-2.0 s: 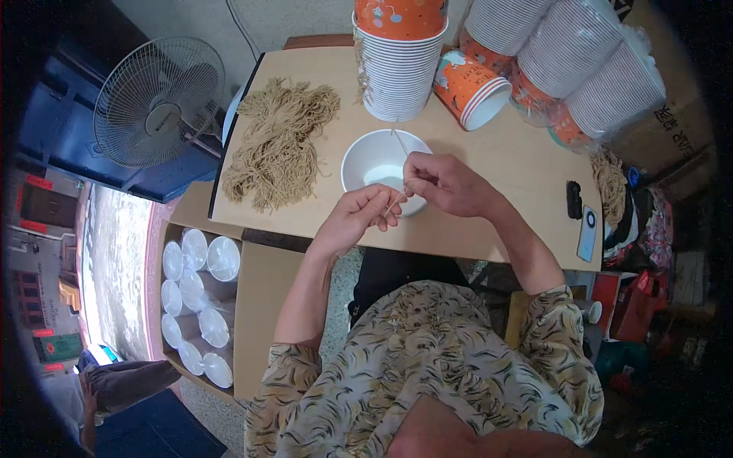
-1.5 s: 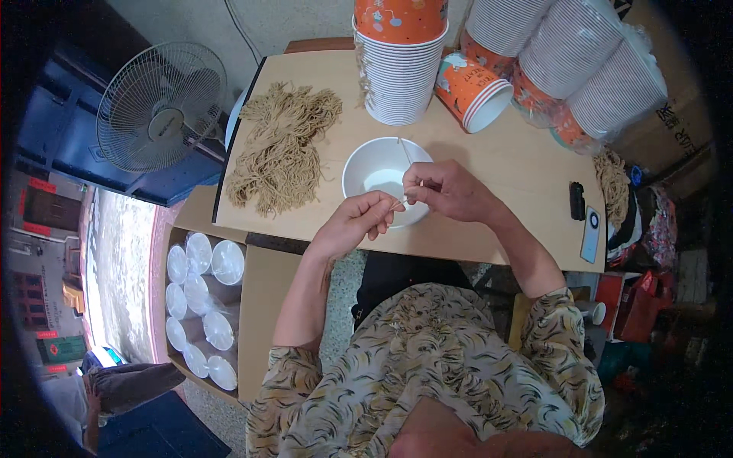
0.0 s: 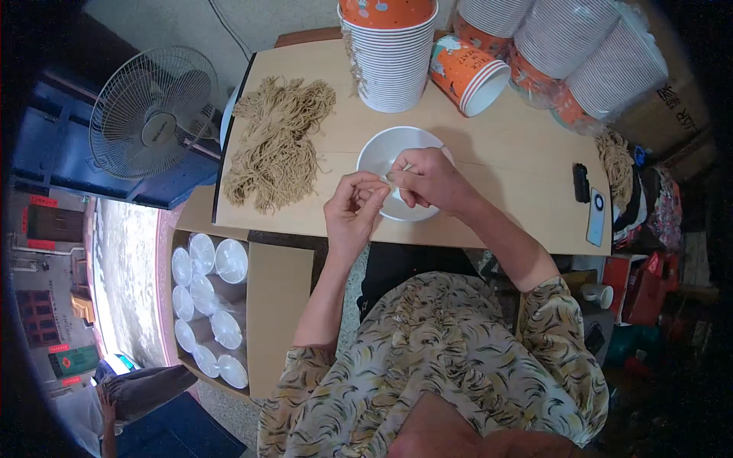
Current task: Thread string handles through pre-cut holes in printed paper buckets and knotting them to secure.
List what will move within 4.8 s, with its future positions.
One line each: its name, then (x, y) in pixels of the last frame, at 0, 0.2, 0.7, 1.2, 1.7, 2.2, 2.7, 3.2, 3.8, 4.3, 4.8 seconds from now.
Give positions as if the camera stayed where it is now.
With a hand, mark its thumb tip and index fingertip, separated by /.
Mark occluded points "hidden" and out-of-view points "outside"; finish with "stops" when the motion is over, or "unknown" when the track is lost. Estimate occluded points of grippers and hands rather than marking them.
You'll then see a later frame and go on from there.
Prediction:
piece of tan string: (394, 175) (393, 176) (394, 171) (403, 191) (402, 190) (407, 189) stops
left hand: (386, 190)/(382, 181) (387, 191)/(381, 181) (382, 192)/(381, 188) (385, 191)/(387, 184) (389, 196)/(391, 189) (398, 196)/(398, 191) (399, 197)/(400, 190) (398, 201)/(399, 193) stops
right hand: (393, 176)/(396, 183) (392, 179)/(396, 184) (398, 166)/(396, 170) (401, 201)/(404, 191) (407, 198)/(408, 194) (407, 195)/(410, 197) (412, 188)/(409, 195) (410, 193)/(404, 193) (411, 200)/(412, 204) (412, 192)/(407, 193) (410, 188)/(410, 185)

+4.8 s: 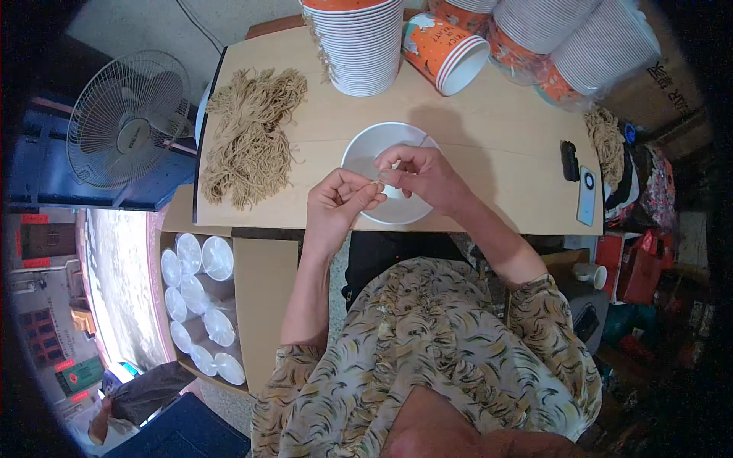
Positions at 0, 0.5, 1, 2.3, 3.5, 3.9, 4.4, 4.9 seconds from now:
orange printed paper bucket: (388, 167) (388, 167) (388, 167) (408, 164) outside outside outside outside
piece of tan string: (380, 179) (381, 180) (384, 168) (429, 162) (327, 64) (342, 7) outside (309, 3)
left hand: (372, 188)/(370, 185) (376, 187)/(372, 187) (375, 188)/(381, 175) (383, 209)/(383, 206) (327, 76)/(332, 58) outside outside outside
right hand: (383, 175)/(382, 172) (385, 174)/(388, 176) (392, 153)/(395, 156) (455, 133)/(450, 134) (502, 121)/outside unknown

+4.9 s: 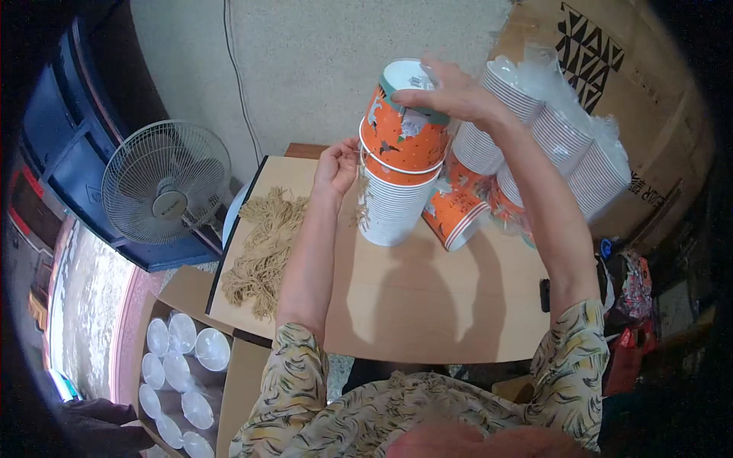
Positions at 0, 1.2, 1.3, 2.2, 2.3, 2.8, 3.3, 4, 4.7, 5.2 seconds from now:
orange printed paper bucket: (405, 119) (405, 142) stops
orange printed paper bucket: (467, 228) (467, 228) (467, 230) (480, 252) (489, 274) (411, 290) (401, 289) stops
left hand: (344, 141)/(352, 135) (296, 394)/(290, 402) (422, 237)/(427, 218) (456, 236)/(459, 222) (453, 236)/(454, 223) (333, 306)/(330, 303) (318, 294)/(318, 289) (388, 354)/(387, 351) (330, 279)/(329, 274) (358, 338)/(358, 325)
right hand: (399, 102)/(421, 68) (466, 211)/(459, 215) (465, 217)/(457, 223) (474, 280)/(478, 275) (485, 303)/(489, 297) (403, 330)/(407, 325) (390, 365)/(390, 363) (408, 344)/(392, 337) (402, 357)/(395, 359) (403, 347)/(393, 343)

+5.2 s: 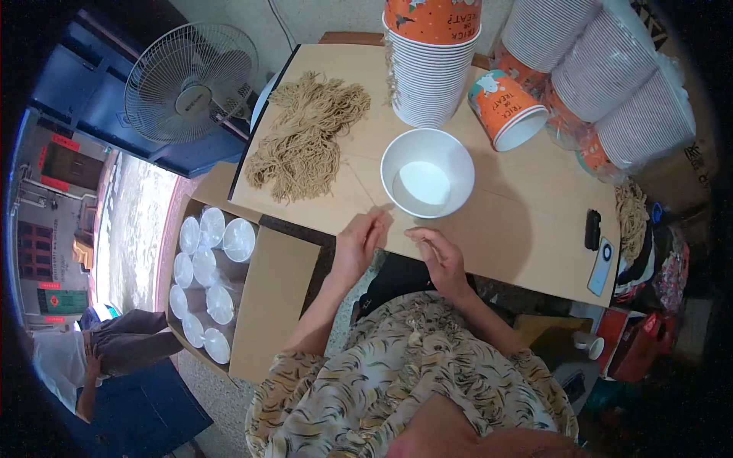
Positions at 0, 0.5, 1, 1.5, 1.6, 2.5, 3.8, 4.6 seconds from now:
orange printed paper bucket: (427, 173) (427, 173) (427, 173) (427, 173) (427, 173) (427, 173) (428, 170) (434, 198)
piece of tan string: (362, 188) (357, 181) (355, 187) (406, 241) (423, 261) (445, 245) (476, 259) (424, 252)
left hand: (376, 226)/(377, 210) (369, 223)/(371, 215) (337, 156)/(340, 139) (325, 148)/(329, 133) (324, 147)/(325, 135) (433, 246)/(437, 243) (442, 221)/(455, 198) (397, 210)/(401, 206)
right hand: (422, 243)/(413, 235) (383, 227)/(368, 207) (361, 216)/(357, 216) (467, 277)/(467, 279) (498, 270)/(500, 269) (456, 249)/(457, 245) (517, 228)/(513, 231) (460, 202)/(464, 197)

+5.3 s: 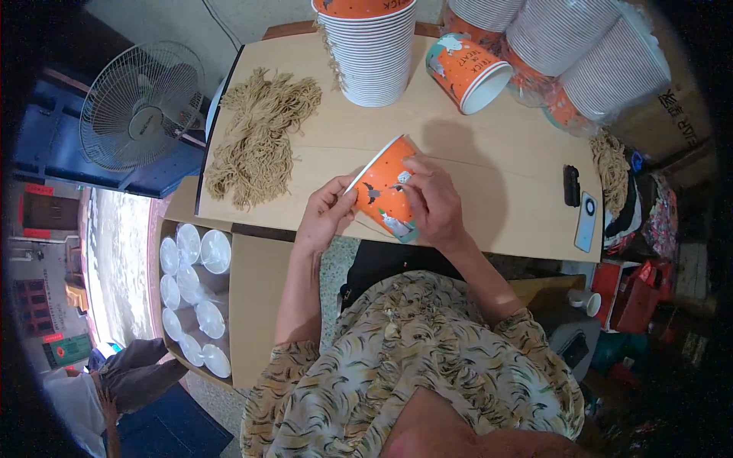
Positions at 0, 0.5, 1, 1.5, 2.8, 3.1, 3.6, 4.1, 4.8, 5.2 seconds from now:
orange printed paper bucket: (389, 190) (384, 192) (383, 191) (384, 192) (357, 152) (357, 152) (361, 158) (386, 176) (392, 177) (391, 167)
piece of tan string: (380, 234) (377, 233) (377, 200) (414, 189) (396, 195) (395, 204) (403, 234) (399, 212) (399, 223) (395, 226)
left hand: (355, 190)/(362, 181) (353, 194)/(365, 177) (357, 186)/(360, 186) (380, 223)/(382, 211) (389, 209)/(382, 182) (385, 209)/(384, 202) (366, 209)/(368, 197) (375, 234)/(382, 219) (382, 233)/(386, 219) (384, 225)/(391, 211)
right hand: (407, 188)/(411, 181) (401, 193)/(404, 186) (394, 198)/(398, 192) (418, 187)/(422, 183) (406, 191)/(407, 197) (403, 198)/(405, 203) (421, 181)/(420, 186) (403, 204)/(408, 210) (401, 211)/(408, 211) (400, 211)/(409, 210)

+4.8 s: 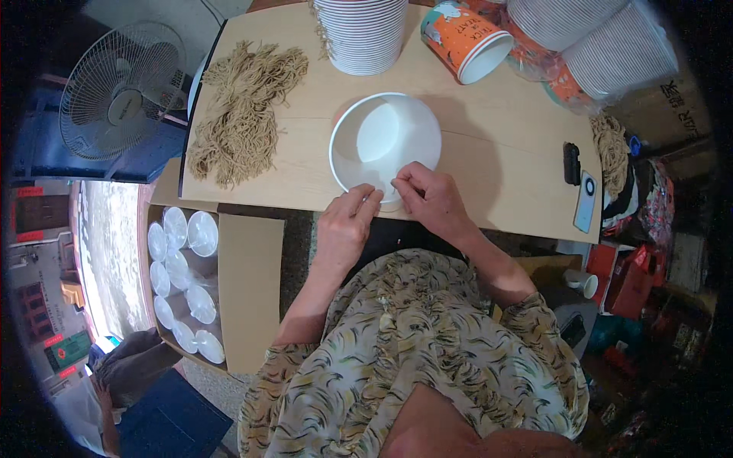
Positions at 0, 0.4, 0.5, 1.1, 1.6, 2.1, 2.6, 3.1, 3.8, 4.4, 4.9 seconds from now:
orange printed paper bucket: (385, 147) (384, 136) (380, 135) (356, 125) (352, 121) (360, 113) stops
piece of tan string: (393, 197) (388, 200) (387, 199) (391, 208) (392, 208) (411, 177) (422, 163) (423, 164) (417, 158) (411, 154) (396, 157)
left hand: (374, 208)/(379, 192) (377, 199)/(384, 184) (377, 197)/(387, 183) (363, 186)/(378, 169) (353, 178)/(372, 162) (402, 163)/(406, 159) (410, 162)/(406, 174) (412, 158)/(412, 172) (403, 163)/(407, 162) (398, 168)/(402, 162) (388, 169)/(388, 157)
right hand: (395, 184)/(403, 184) (395, 183)/(404, 183) (395, 180)/(404, 183) (403, 181)/(400, 171) (401, 194)/(404, 194) (419, 189)/(423, 188) (437, 166)/(433, 152) (438, 165)/(436, 161) (431, 153)/(429, 157) (420, 146)/(417, 154) (404, 151)/(402, 159)

